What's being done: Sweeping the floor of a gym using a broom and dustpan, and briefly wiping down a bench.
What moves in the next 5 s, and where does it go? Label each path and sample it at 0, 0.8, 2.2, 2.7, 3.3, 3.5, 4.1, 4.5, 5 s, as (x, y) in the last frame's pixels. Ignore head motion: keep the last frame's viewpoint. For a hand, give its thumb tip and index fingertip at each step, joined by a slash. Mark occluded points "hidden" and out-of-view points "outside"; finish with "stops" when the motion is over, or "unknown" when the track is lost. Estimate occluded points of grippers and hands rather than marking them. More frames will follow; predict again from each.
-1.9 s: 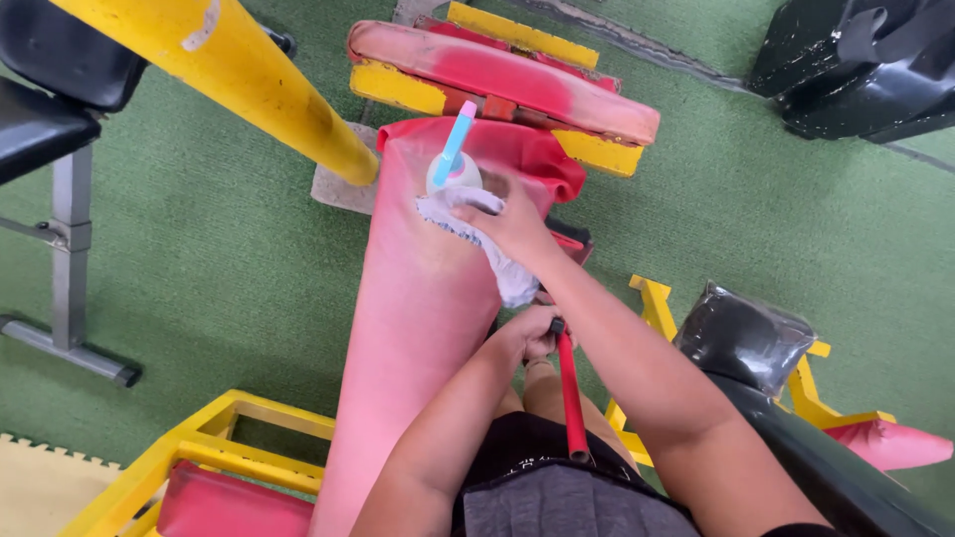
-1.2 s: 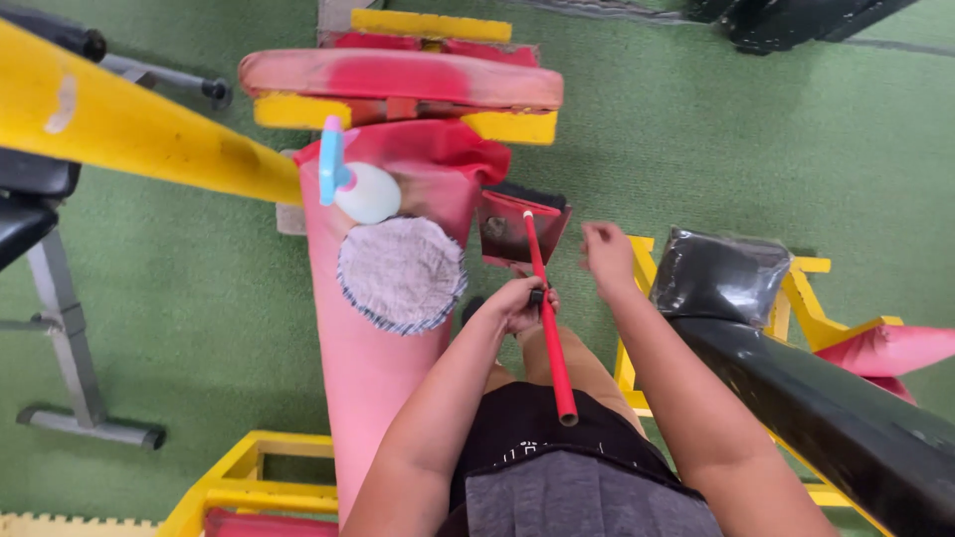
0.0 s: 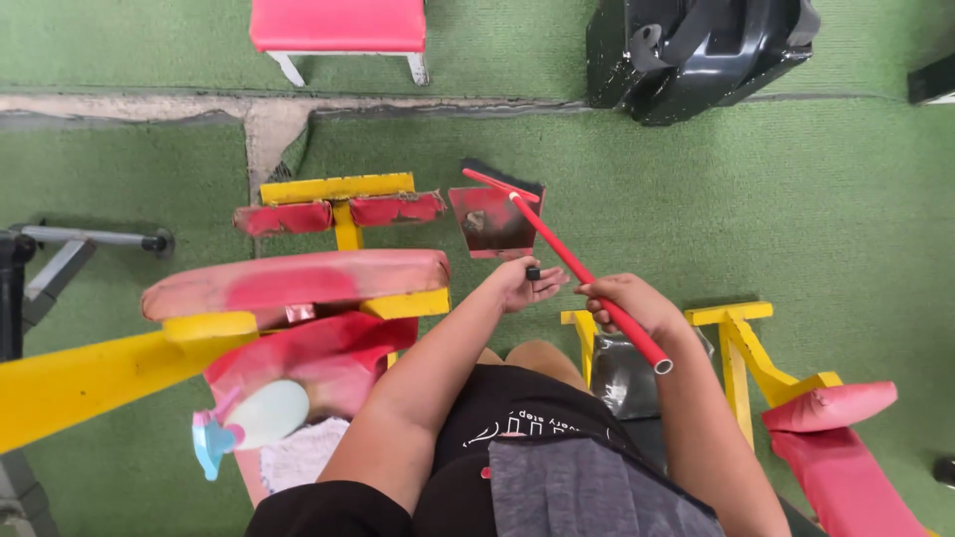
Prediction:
red broom with black bristles: (561, 251) (504, 88) outside outside outside outside outside outside outside
red long-handled dustpan: (494, 221) (435, 136) (245, 86) (128, 32) outside outside outside outside outside
left hand: (536, 261)/(545, 267) (490, 150)/(508, 142) (300, 98)/(305, 102) (187, 52)/(194, 55) outside outside outside outside outside
right hand: (587, 288)/(575, 296) (551, 96)/(545, 114) outside outside outside outside outside outside outside

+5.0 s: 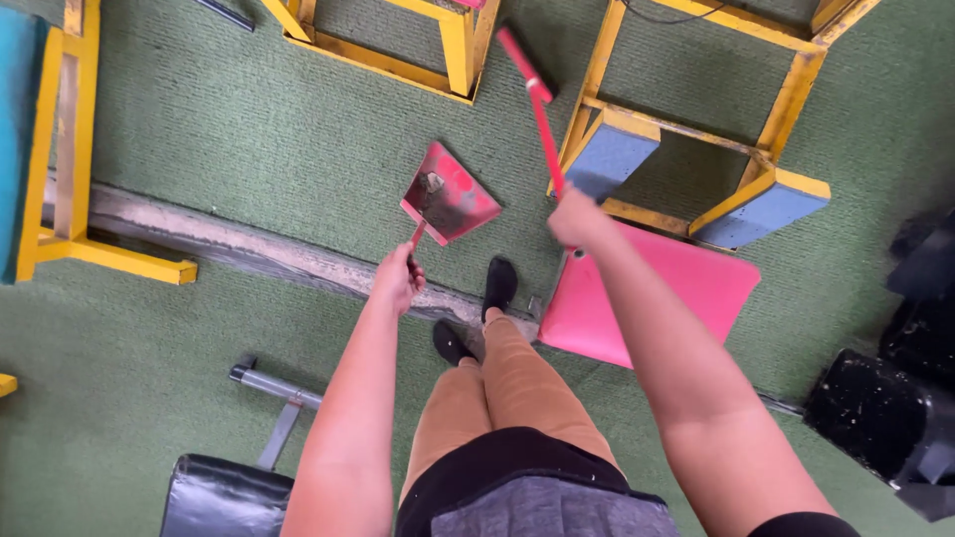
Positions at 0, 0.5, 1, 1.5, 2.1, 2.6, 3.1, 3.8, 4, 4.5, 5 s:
red broom with black bristles: (549, 149) (526, 245) (464, 265) (471, 215) (376, 204) (365, 237) (339, 246) (563, 126) (604, 30) outside (605, 126)
red long-handled dustpan: (446, 197) (442, 197) (424, 200) (358, 191) (326, 175) (318, 179) (326, 184) (446, 158) (475, 143) (497, 121) (497, 124)
left hand: (407, 246)/(411, 258) (441, 239)/(431, 228) (417, 233)/(409, 222) (337, 225)/(336, 218) (324, 216)/(316, 201) (321, 222)/(313, 204) (320, 225)/(313, 209) (412, 202)/(406, 190) (446, 194)/(436, 186) (485, 182)/(468, 176) (494, 178)/(471, 170)
right hand: (565, 222)/(565, 201) (582, 330)/(573, 295) (478, 351)/(488, 320) (459, 287)/(466, 270) (410, 311)/(415, 270) (420, 329)/(421, 286) (386, 332)/(392, 289) (593, 195)/(592, 197) (625, 122)/(622, 125) (601, 89)/(607, 74) (674, 215)/(658, 183)

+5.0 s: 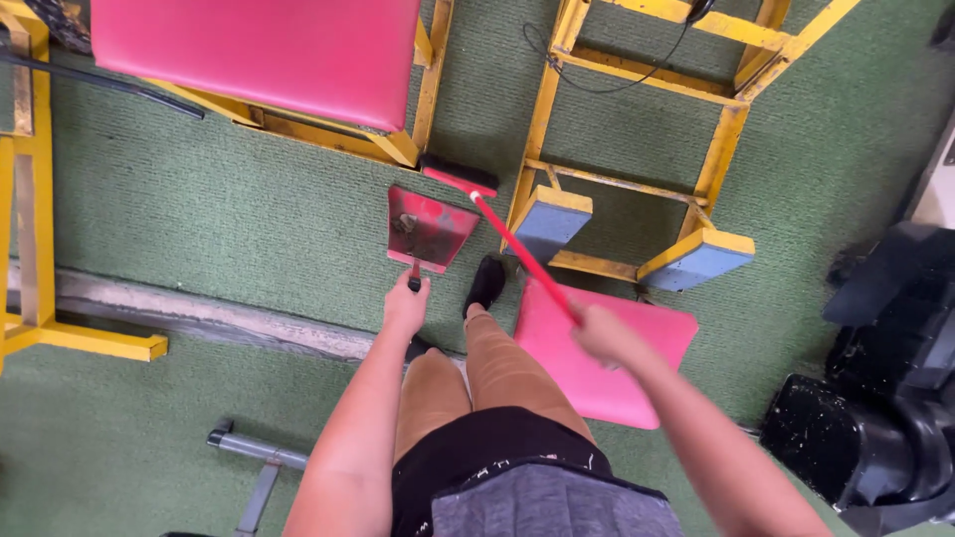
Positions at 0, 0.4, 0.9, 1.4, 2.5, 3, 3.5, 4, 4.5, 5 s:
red broom with black bristles: (516, 246) (546, 129) (500, 258) (517, 203) (359, 372) (364, 338) (364, 330) (349, 324) (284, 321) (232, 431)
red long-handled dustpan: (428, 228) (431, 234) (426, 239) (423, 249) (306, 322) (308, 313) (309, 317) (301, 321) (239, 361) (188, 377)
left hand: (428, 281)/(409, 270) (423, 292)/(405, 277) (424, 289)/(410, 275) (418, 293)/(406, 283) (317, 358)/(306, 345) (322, 356)/(307, 346) (324, 355)/(308, 348) (323, 354)/(307, 347) (227, 416)/(219, 409) (222, 399)/(211, 391)
right hand: (578, 332)/(568, 294) (554, 205)/(563, 189) (554, 348)/(548, 312) (545, 296)/(547, 265) (420, 441)/(412, 404) (423, 392)/(415, 356) (423, 370)/(412, 339) (414, 375)/(402, 339) (362, 376)/(355, 336) (295, 484)/(293, 447)

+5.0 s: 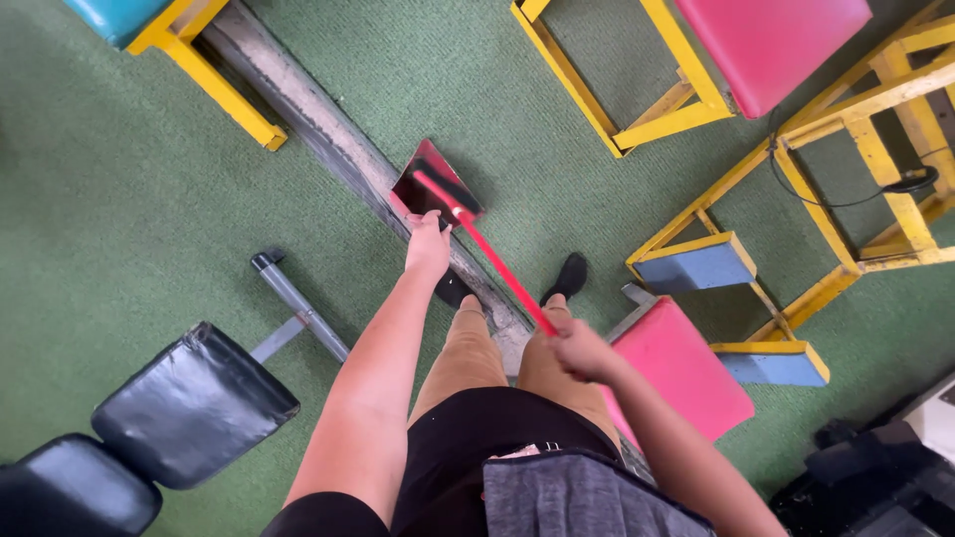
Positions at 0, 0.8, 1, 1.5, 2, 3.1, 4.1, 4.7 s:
red broom with black bristles: (495, 261) (489, 244) (485, 218) (537, 96) (559, 57) (449, 134) (335, 49) (268, 128)
red long-handled dustpan: (431, 186) (422, 192) (422, 189) (433, 101) (444, 79) (406, 99) (236, 143) (244, 152)
left hand: (448, 227)/(436, 213) (419, 216)/(409, 203) (402, 205)/(393, 192) (423, 146)/(415, 131) (436, 122)/(424, 110) (404, 142)/(394, 128) (244, 184)/(234, 173) (257, 180)/(245, 171)
right hand: (553, 342)/(541, 309) (539, 317)/(532, 285) (564, 293)/(553, 263) (561, 170)/(555, 152) (646, 122)/(629, 102) (490, 217)/(489, 188) (383, 120)/(384, 97) (371, 163)/(370, 149)

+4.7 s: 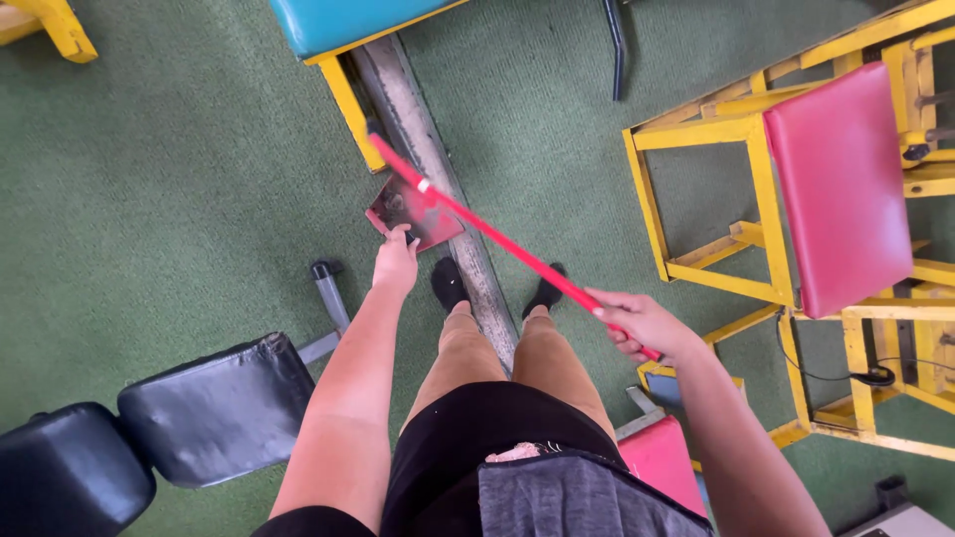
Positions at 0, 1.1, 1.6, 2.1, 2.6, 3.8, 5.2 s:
red broom with black bristles: (498, 239) (487, 261) (458, 270) (439, 265) (311, 252) (48, 62) (136, 46)
red long-handled dustpan: (413, 212) (405, 214) (398, 247) (371, 272) (288, 264) (81, 196) (100, 202)
left hand: (416, 241)/(406, 227) (418, 247)/(405, 235) (376, 293)/(366, 289) (354, 334)/(347, 338) (274, 328)/(271, 332) (99, 247)/(98, 253) (120, 243)/(115, 242)
right hand: (596, 312)/(580, 287) (537, 329)/(529, 293) (552, 318)/(525, 293) (539, 265)/(508, 257) (433, 242)/(405, 234) (131, 57)/(135, 61) (223, 94)/(220, 88)

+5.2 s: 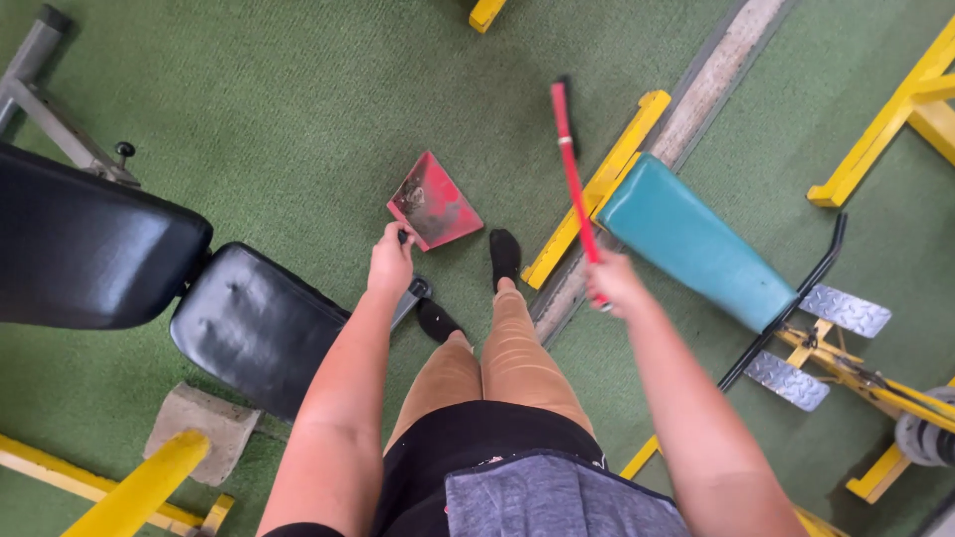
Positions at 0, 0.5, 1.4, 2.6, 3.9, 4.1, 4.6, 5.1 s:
red broom with black bristles: (576, 194) (522, 235) (473, 192) (374, 44) outside (270, 3) outside (309, 18)
red long-handled dustpan: (431, 204) (423, 213) (388, 185) (294, 134) (239, 114) (242, 99) (233, 90) (249, 97)
left hand: (409, 237)/(405, 230) (383, 243)/(380, 237) (370, 224)/(361, 220) (282, 181)/(277, 176) (250, 173)/(241, 173) (264, 153)/(254, 154) (252, 138)/(237, 147) (293, 143)/(247, 148)
right hand: (583, 273)/(582, 261) (587, 321)/(579, 288) (564, 231)/(540, 213) (473, 85)/(457, 66) outside (352, 24)/(338, 12) outside outside

